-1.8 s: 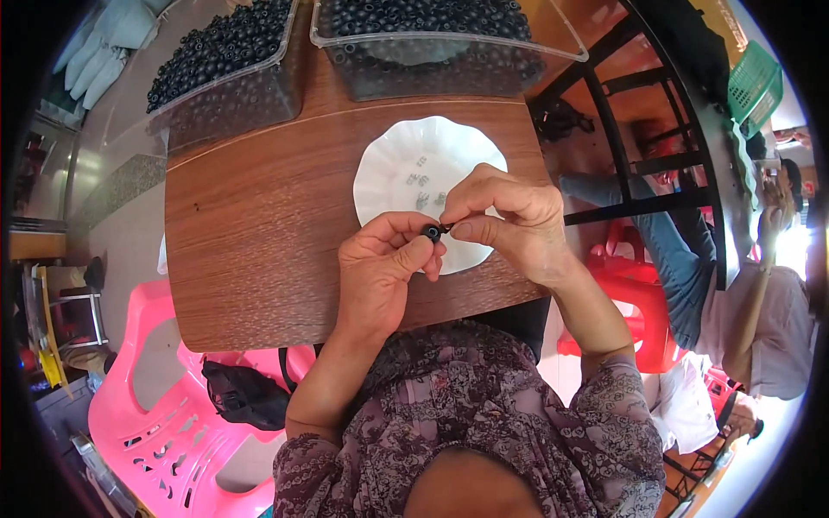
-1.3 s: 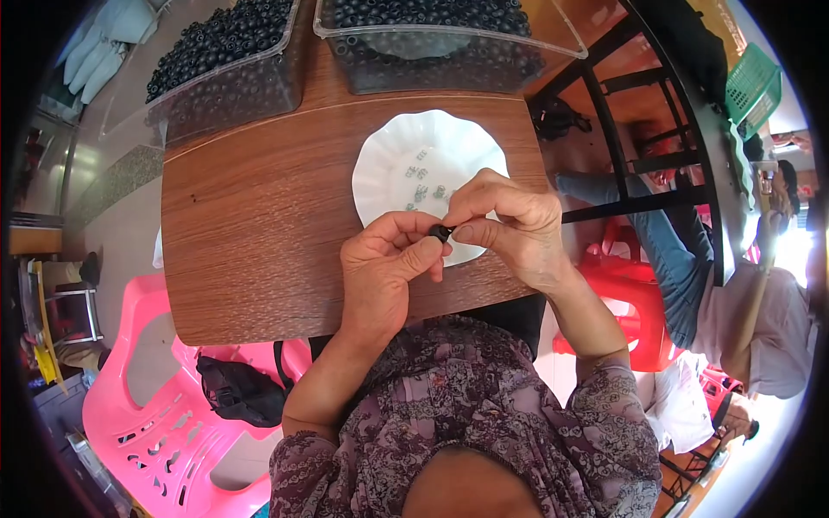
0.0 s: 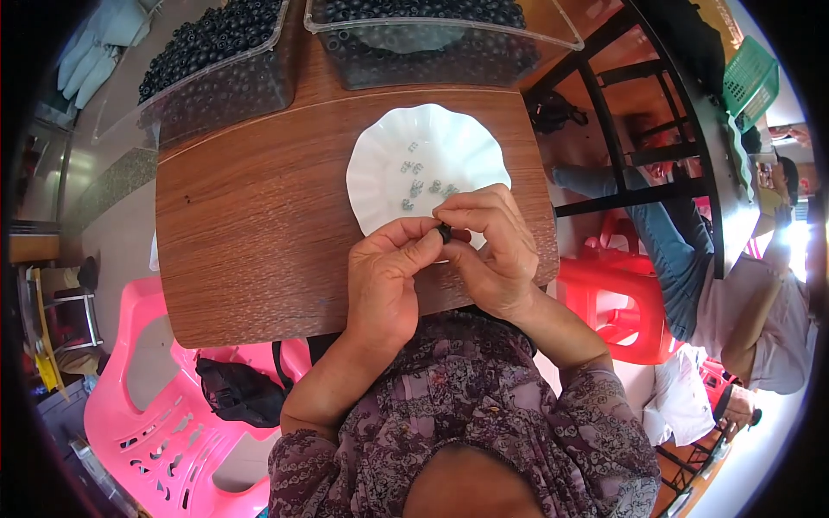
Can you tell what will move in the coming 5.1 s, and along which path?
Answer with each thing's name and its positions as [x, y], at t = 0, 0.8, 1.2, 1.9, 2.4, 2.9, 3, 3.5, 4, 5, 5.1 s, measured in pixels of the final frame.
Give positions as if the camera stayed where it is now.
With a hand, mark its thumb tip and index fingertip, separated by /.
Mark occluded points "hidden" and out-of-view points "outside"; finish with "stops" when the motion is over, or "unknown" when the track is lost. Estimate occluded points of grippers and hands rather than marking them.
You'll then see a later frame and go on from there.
black plastic cord-lock barrel: [443, 233] [439, 240] [437, 243] [334, 179] hidden hidden hidden hidden hidden hidden hidden
black plastic cord-lock barrel: hidden hidden hidden hidden hidden hidden hidden hidden [362, 192] [403, 218] [406, 218]
left hand: [434, 231]/[443, 225] [428, 240]/[443, 233] [415, 238]/[435, 230] [329, 183]/[331, 168] [199, 34]/[190, 7] [341, 19]/[343, 23] [346, 19]/[348, 22] outside [358, 197]/[360, 174] [400, 222]/[405, 204] [402, 225]/[406, 205]
right hand: [441, 243]/[449, 214] [434, 252]/[443, 219] [435, 253]/[443, 220] [458, 192]/[456, 158] [428, 163]/[422, 156] [431, 172]/[423, 165] [427, 172]/[421, 165] [421, 164]/[412, 152] [412, 161]/[410, 155] [445, 212]/[443, 197] [445, 218]/[442, 203]

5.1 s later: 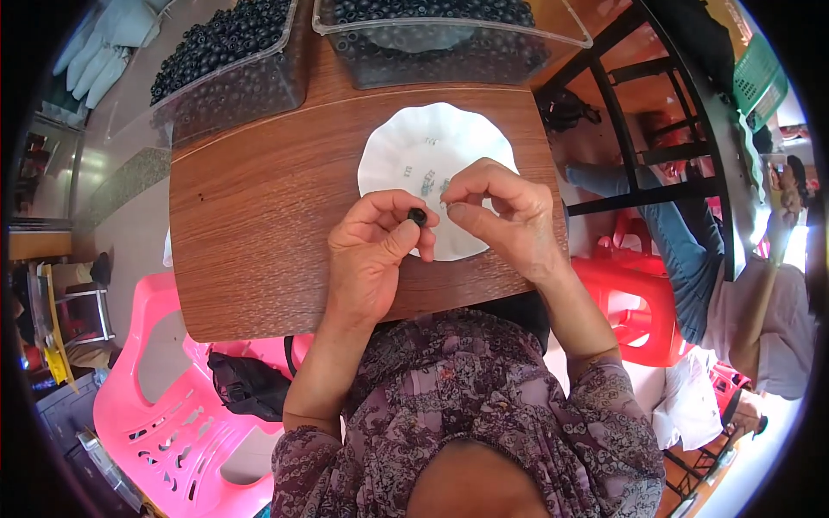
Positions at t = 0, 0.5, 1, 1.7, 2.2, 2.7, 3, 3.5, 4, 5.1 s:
black plastic cord-lock barrel: [417, 216] [431, 230] [433, 218] [438, 212] [433, 212] [433, 207] [427, 206] [406, 178] [401, 185] [425, 211]
small black plastic plunger: hidden hidden hidden hidden hidden hidden outside [428, 181] [421, 200] [450, 203]
left hand: [414, 223]/[418, 203] [431, 240]/[428, 214] [430, 227]/[434, 209] [434, 214]/[438, 205] [430, 219]/[434, 206] [428, 210]/[434, 199] [424, 212]/[429, 201] [406, 186]/[404, 169] [401, 193]/[400, 177] [423, 220]/[425, 202]
right hand: [457, 216]/[454, 201] [450, 235]/[447, 223] [461, 238]/[446, 220] outside [424, 7]/[424, 2] outside outside [445, 183]/[440, 171] [437, 203]/[432, 190] [458, 211]/[453, 190]

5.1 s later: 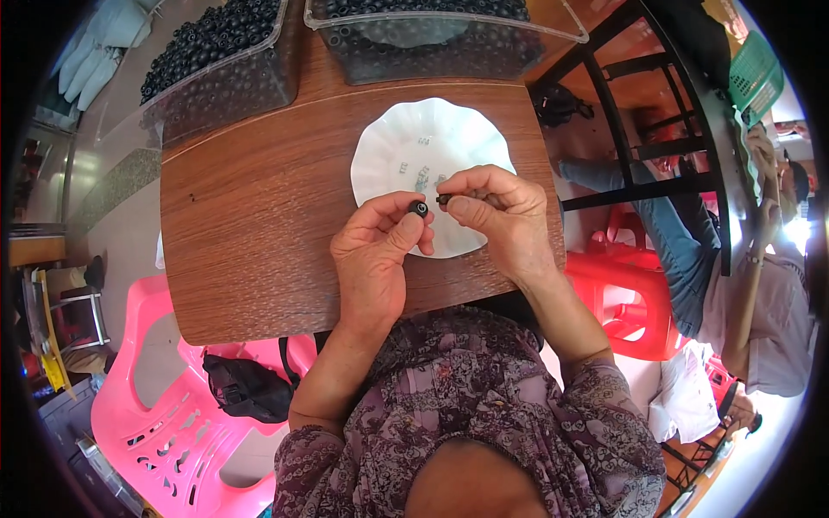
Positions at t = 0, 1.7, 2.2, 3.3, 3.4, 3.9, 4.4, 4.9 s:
black plastic cord-lock barrel: [418, 208] [444, 213] [442, 215] [403, 207] [389, 199] hidden hidden hidden
left hand: [417, 217]/[419, 199] [441, 219]/[443, 205] [434, 216]/[440, 205] [399, 211]/[407, 197] [385, 205]/[390, 188] [186, 54]/[178, 29] [240, 62]/[228, 30] [354, 90]/[342, 64]
right hand: [452, 207]/[446, 187] [460, 208]/[453, 199] [453, 228]/[448, 198] [433, 233]/[439, 176] [439, 226]/[450, 160] outside [374, 15]/[363, 10] [412, 45]/[403, 28]

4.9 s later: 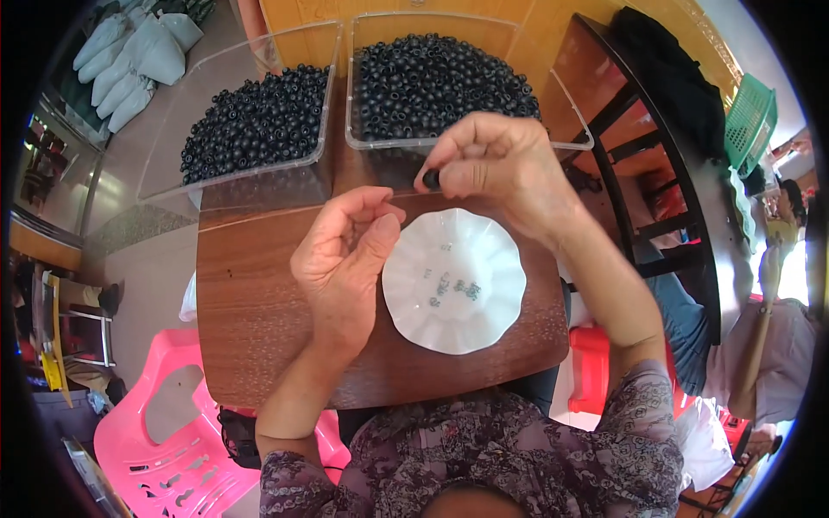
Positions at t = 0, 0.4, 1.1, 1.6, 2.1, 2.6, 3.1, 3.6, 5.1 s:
black plastic cord-lock barrel: [431, 179] [435, 268] [423, 298] [385, 309] [402, 308] [431, 314] [437, 309] [441, 299] [444, 295]
small metal spring: hidden hidden hidden hidden [435, 275] [440, 313] hidden hidden hidden
left hand: [397, 221]/[386, 193] [416, 267]/[431, 258] [415, 299]/[422, 281] [381, 313]/[384, 295] [398, 312]/[402, 297] [433, 322]/[430, 305] [440, 319]/[438, 303] [434, 304]/[444, 293] [437, 297]/[447, 289]
right hand: [445, 177]/[437, 160] [443, 274]/[438, 254] [443, 290]/[440, 269] [452, 274]/[445, 264] [445, 278]/[443, 272] [454, 319]/[455, 309] [448, 312]/[458, 305] [461, 290]/[463, 291] [458, 91]/[450, 96]

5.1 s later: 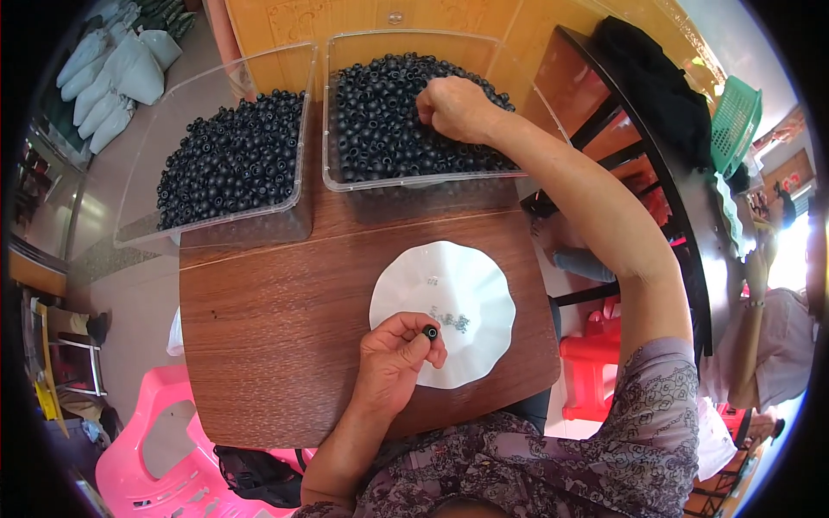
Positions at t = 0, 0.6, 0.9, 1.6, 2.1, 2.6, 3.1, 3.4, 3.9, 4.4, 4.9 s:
black plastic cord-lock barrel: [430, 332] hidden hidden hidden [431, 337] [439, 338] [447, 355] [453, 360] [457, 362] stops
small black plastic plunger: hidden hidden hidden hidden hidden [461, 309] [463, 359] [467, 362] stops
right hand: [435, 115]/[427, 120] [452, 108]/[448, 105] [448, 126]/[438, 120] [454, 140]/[443, 131] [441, 127]/[441, 130] [469, 299]/[464, 296] [471, 361]/[466, 349] [474, 364]/[472, 354] [476, 367]/[470, 355] [479, 366]/[474, 352] [477, 372]/[475, 359]

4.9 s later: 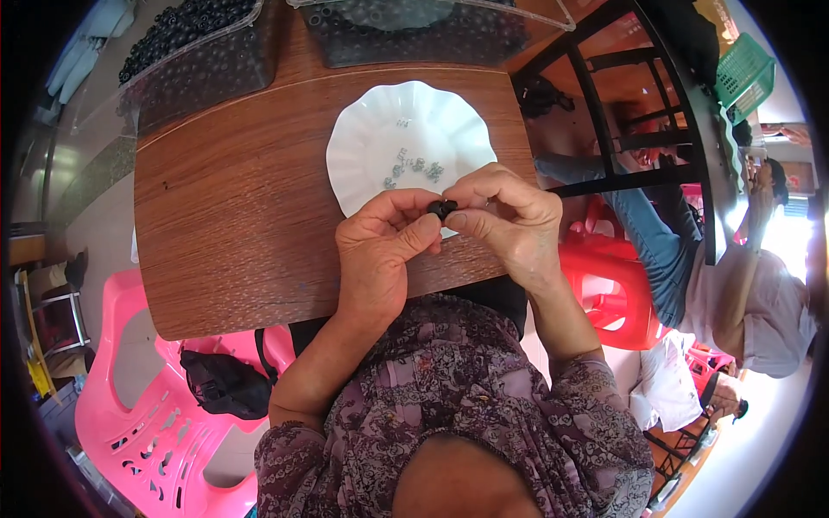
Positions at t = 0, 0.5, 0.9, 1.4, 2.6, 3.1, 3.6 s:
black plastic cord-lock barrel: [437, 208] [442, 212] [442, 206] [463, 208] hidden [188, 23] hidden
left hand: [435, 218]/[435, 198] [440, 219]/[442, 201] [435, 212]/[439, 198] [446, 211]/[454, 204] [431, 224]/[434, 220] [195, 28]/[188, 19] [268, 34]/[285, 8]
right hand: [455, 223]/[452, 201] [460, 217]/[457, 202] [456, 223]/[456, 198] [458, 223]/[474, 190] [439, 236]/[447, 207] [467, 127]/[465, 108] outside

